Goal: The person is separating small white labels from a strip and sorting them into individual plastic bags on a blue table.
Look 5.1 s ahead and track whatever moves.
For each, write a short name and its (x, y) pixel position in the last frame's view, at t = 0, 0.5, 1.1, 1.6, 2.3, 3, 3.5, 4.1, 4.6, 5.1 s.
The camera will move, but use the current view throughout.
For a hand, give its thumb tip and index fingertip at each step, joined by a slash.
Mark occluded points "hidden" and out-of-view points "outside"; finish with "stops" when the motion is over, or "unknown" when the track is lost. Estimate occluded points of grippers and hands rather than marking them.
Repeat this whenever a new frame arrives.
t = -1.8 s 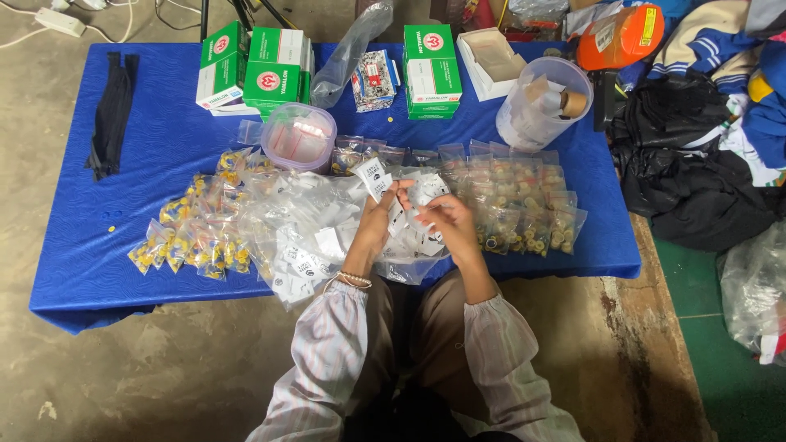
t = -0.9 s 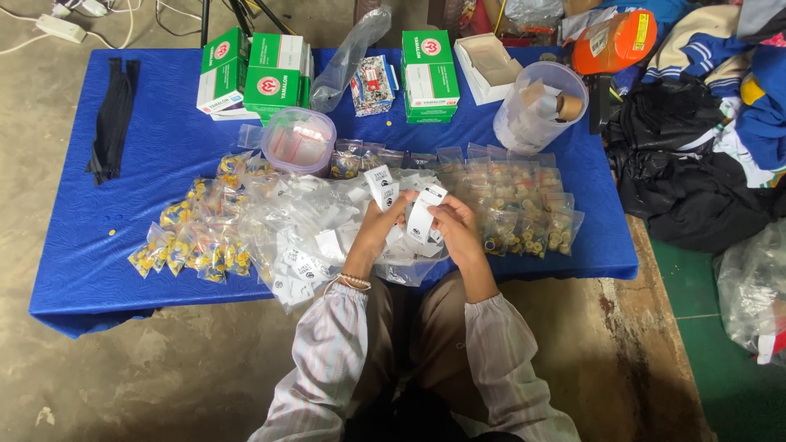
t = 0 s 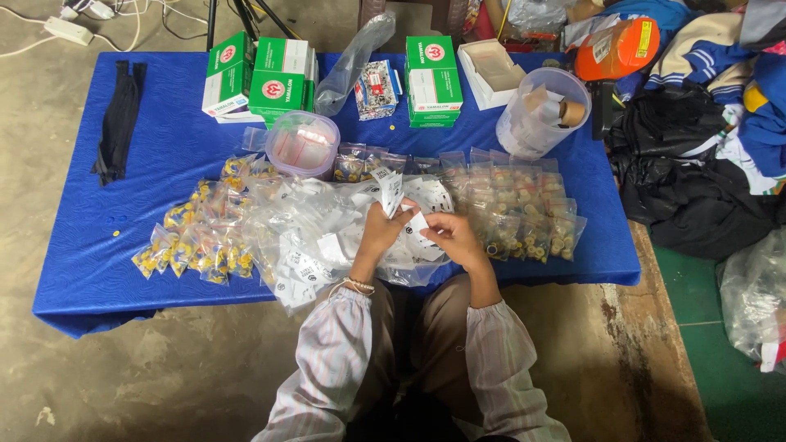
stack of white labels: (389, 193) (402, 195) (373, 185) (370, 187) (405, 196) (369, 184) (371, 186) (392, 192) (384, 191) (406, 196)
white printed label: (418, 226) (424, 180) hidden hidden hidden hidden hidden hidden hidden hidden
white printed label: hidden hidden (441, 230) (425, 234) (412, 197) hidden hidden hidden hidden hidden
white printed label: hidden hidden hidden hidden hidden hidden (440, 227) (424, 216) (413, 209) (434, 205)
left hand: (417, 208)/(416, 203) (416, 202)/(414, 209) (387, 188)/(401, 182) (386, 189)/(402, 189) (424, 198)/(403, 207) (382, 190)/(400, 183) (384, 191)/(399, 187) (422, 203)/(415, 206) (406, 206)/(401, 211) (437, 213)/(428, 218)
right hand: (420, 231)/(419, 218) (421, 222)/(428, 194) (430, 231)/(430, 220) (418, 241)/(423, 236) (411, 225)/(421, 205) (420, 252)/(413, 222) (427, 222)/(426, 222) (425, 219)/(427, 217) (438, 209)/(443, 206) (438, 213)/(450, 199)

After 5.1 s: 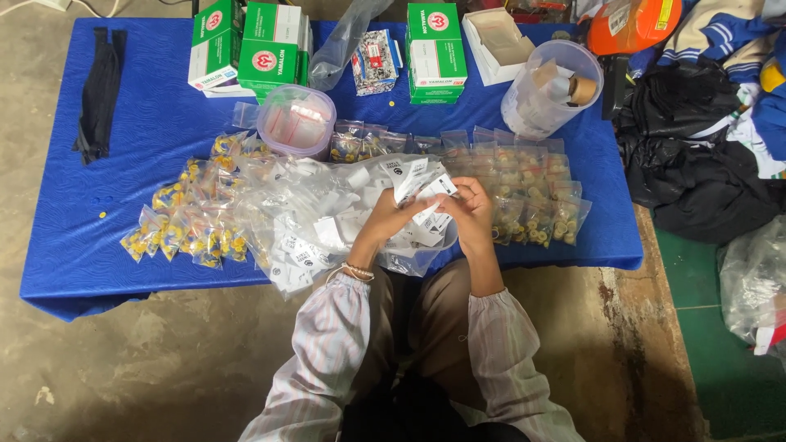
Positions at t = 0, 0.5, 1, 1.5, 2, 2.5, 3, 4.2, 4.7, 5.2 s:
stack of white labels: (407, 179) (395, 175) (397, 167) (375, 168) (374, 176) (403, 179) (399, 175) (369, 168) (389, 177) (398, 177)
white printed label: (436, 189) (432, 204) (410, 204) hidden hidden hidden hidden hidden hidden hidden
white printed label: hidden hidden hidden (447, 205) (432, 223) (432, 202) (412, 186) hidden hidden hidden
white printed label: hidden hidden hidden hidden hidden hidden hidden (428, 221) (436, 207) (401, 204)
left hand: (439, 198)/(429, 203) (431, 190)/(426, 176) (412, 165)/(412, 175) (391, 172)/(407, 167) (382, 167)/(406, 167) (439, 222)/(431, 188) (421, 177)/(409, 184) (379, 169)/(400, 170) (403, 175)/(418, 185) (405, 177)/(408, 191)
right hand: (440, 198)/(453, 182) (443, 193)/(452, 194) (414, 209)/(426, 203) (430, 197)/(436, 192) (428, 227)/(427, 223) (441, 190)/(446, 204) (418, 204)/(427, 190) (418, 224)/(422, 220) (445, 190)/(449, 207) (407, 210)/(407, 217)

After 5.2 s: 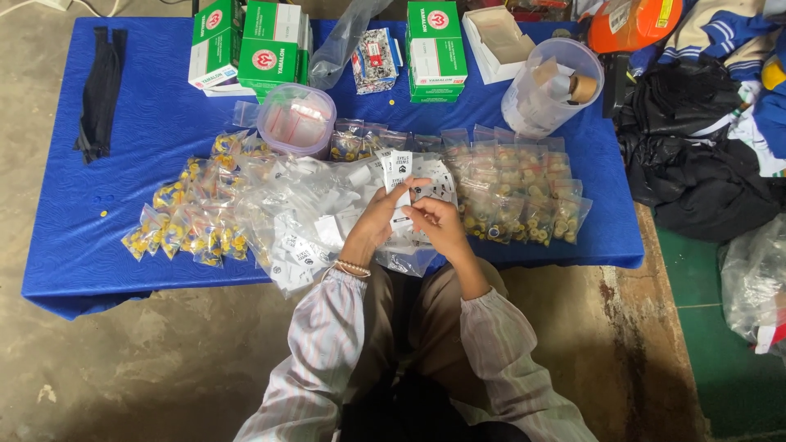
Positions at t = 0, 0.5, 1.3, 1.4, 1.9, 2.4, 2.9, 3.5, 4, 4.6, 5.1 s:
stack of white labels: (398, 176) (376, 168) (376, 167) (376, 168) (384, 175) (401, 202) (390, 177) (372, 172) (392, 176) (395, 171) (368, 170)
white printed label: hidden hidden (440, 215) (438, 213) (423, 195) (423, 218) (431, 200) hidden hidden hidden hidden
white printed label: hidden hidden hidden hidden hidden hidden hidden hidden (425, 202) (404, 210) hidden
left hand: (405, 175)/(408, 189) (389, 170)/(407, 169) (390, 173)/(406, 172) (391, 175)/(405, 173) (419, 181)/(413, 184) (404, 170)/(432, 200) (400, 183)/(405, 194) (383, 173)/(403, 179) (424, 190)/(413, 193) (409, 176)/(407, 183) (386, 174)/(400, 167)
right hand: (407, 209)/(407, 216) (424, 221)/(428, 206) (424, 208)/(427, 211) (436, 201)/(433, 201) (427, 208)/(428, 199) (424, 207)/(427, 193) (433, 194)/(435, 183) (427, 221)/(425, 218) (432, 204)/(430, 203) (401, 215)/(408, 218) (414, 226)/(408, 201)

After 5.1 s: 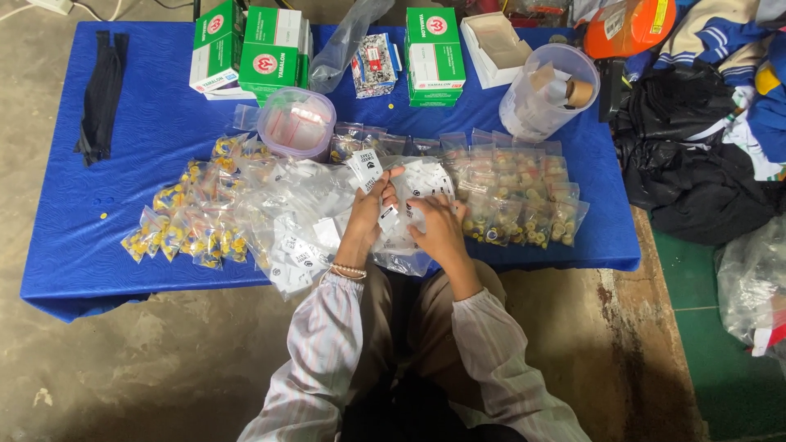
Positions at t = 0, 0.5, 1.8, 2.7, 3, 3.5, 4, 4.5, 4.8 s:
stack of white labels: (368, 173) (368, 173) (393, 175) (366, 169) (367, 168) (384, 174) (388, 178) (399, 192) (407, 185)
white printed label: hidden (423, 227) (406, 190) hidden hidden hidden hidden hidden hidden
white printed label: hidden hidden hidden hidden (429, 224) (422, 201) (433, 201) (425, 208) (421, 202)
left hand: (386, 176)/(400, 170) (385, 178)/(400, 172) (417, 166)/(410, 181) (378, 169)/(400, 170) (380, 169)/(401, 170) (398, 172)/(412, 182) (417, 189)/(416, 190) (410, 173)/(423, 196) (411, 196)/(401, 203)
right hand: (413, 229)/(407, 203) (414, 229)/(419, 227) (414, 204)/(416, 206) (425, 221)/(423, 201) (424, 228)/(422, 215) (428, 199)/(437, 182) (434, 195)/(443, 181) (421, 209)/(429, 197) (410, 209)/(418, 199)

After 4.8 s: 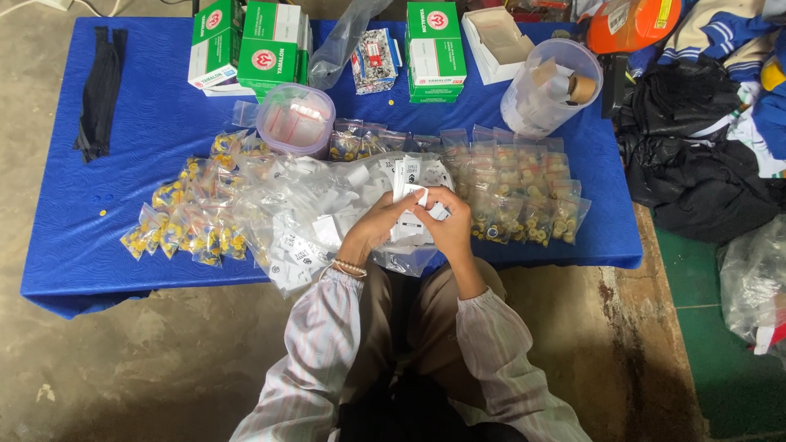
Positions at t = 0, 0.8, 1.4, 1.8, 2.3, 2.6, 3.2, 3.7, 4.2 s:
stack of white labels: (407, 182) (373, 171) (371, 171) (393, 176) (395, 177) (390, 175) (403, 181) (376, 171) (388, 178)
white printed label: hidden hidden (438, 217) (429, 199) (427, 204) (436, 191) (426, 208) hidden hidden
left hand: (411, 192)/(400, 200) (389, 175)/(405, 177) (391, 172)/(407, 174) (429, 203)/(428, 181) (424, 198)/(418, 196) (417, 191)/(411, 194) (423, 199)/(412, 195) (392, 174)/(406, 175) (403, 172)/(419, 186)
right hand: (409, 205)/(417, 195) (421, 237)/(420, 228) (429, 213)/(433, 206) (436, 210)/(426, 187) (429, 194)/(435, 185) (436, 195)/(443, 187) (410, 209)/(416, 190) (420, 229)/(414, 214) (432, 197)/(437, 192)

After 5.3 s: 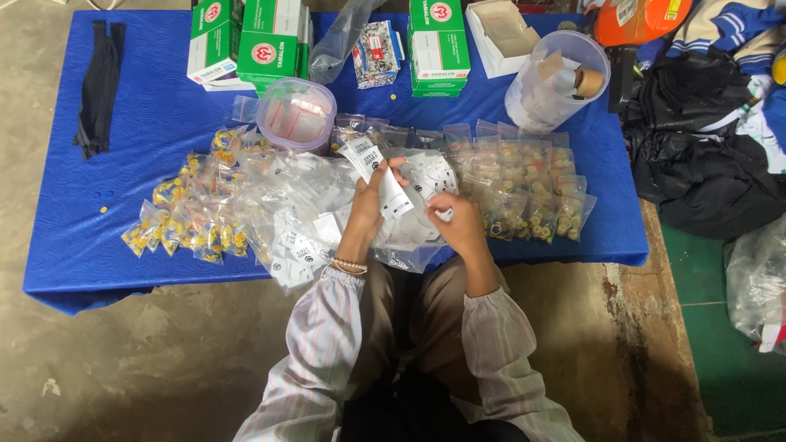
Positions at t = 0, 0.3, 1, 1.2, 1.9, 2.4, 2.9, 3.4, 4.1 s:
stack of white labels: (371, 169) (367, 165) (370, 164) (368, 166) (386, 171) (394, 171) (386, 171) (394, 189) (388, 181)
white printed label: hidden hidden hidden hidden (418, 197) (409, 204) (440, 183) (399, 195) hidden
left hand: (384, 162)/(404, 160) (383, 162)/(403, 159) (386, 163)/(403, 161) (385, 166)/(402, 164) (410, 173)/(417, 184) (425, 184)/(418, 186) (413, 175)/(419, 183) (395, 162)/(429, 188) (402, 166)/(415, 185)
right hand: (426, 213)/(426, 205) (415, 233)/(416, 228) (397, 236)/(410, 225) (402, 234)/(411, 228) (420, 201)/(418, 187) (412, 208)/(433, 205) (433, 195)/(443, 185) (427, 221)/(424, 221) (436, 197)/(438, 189)

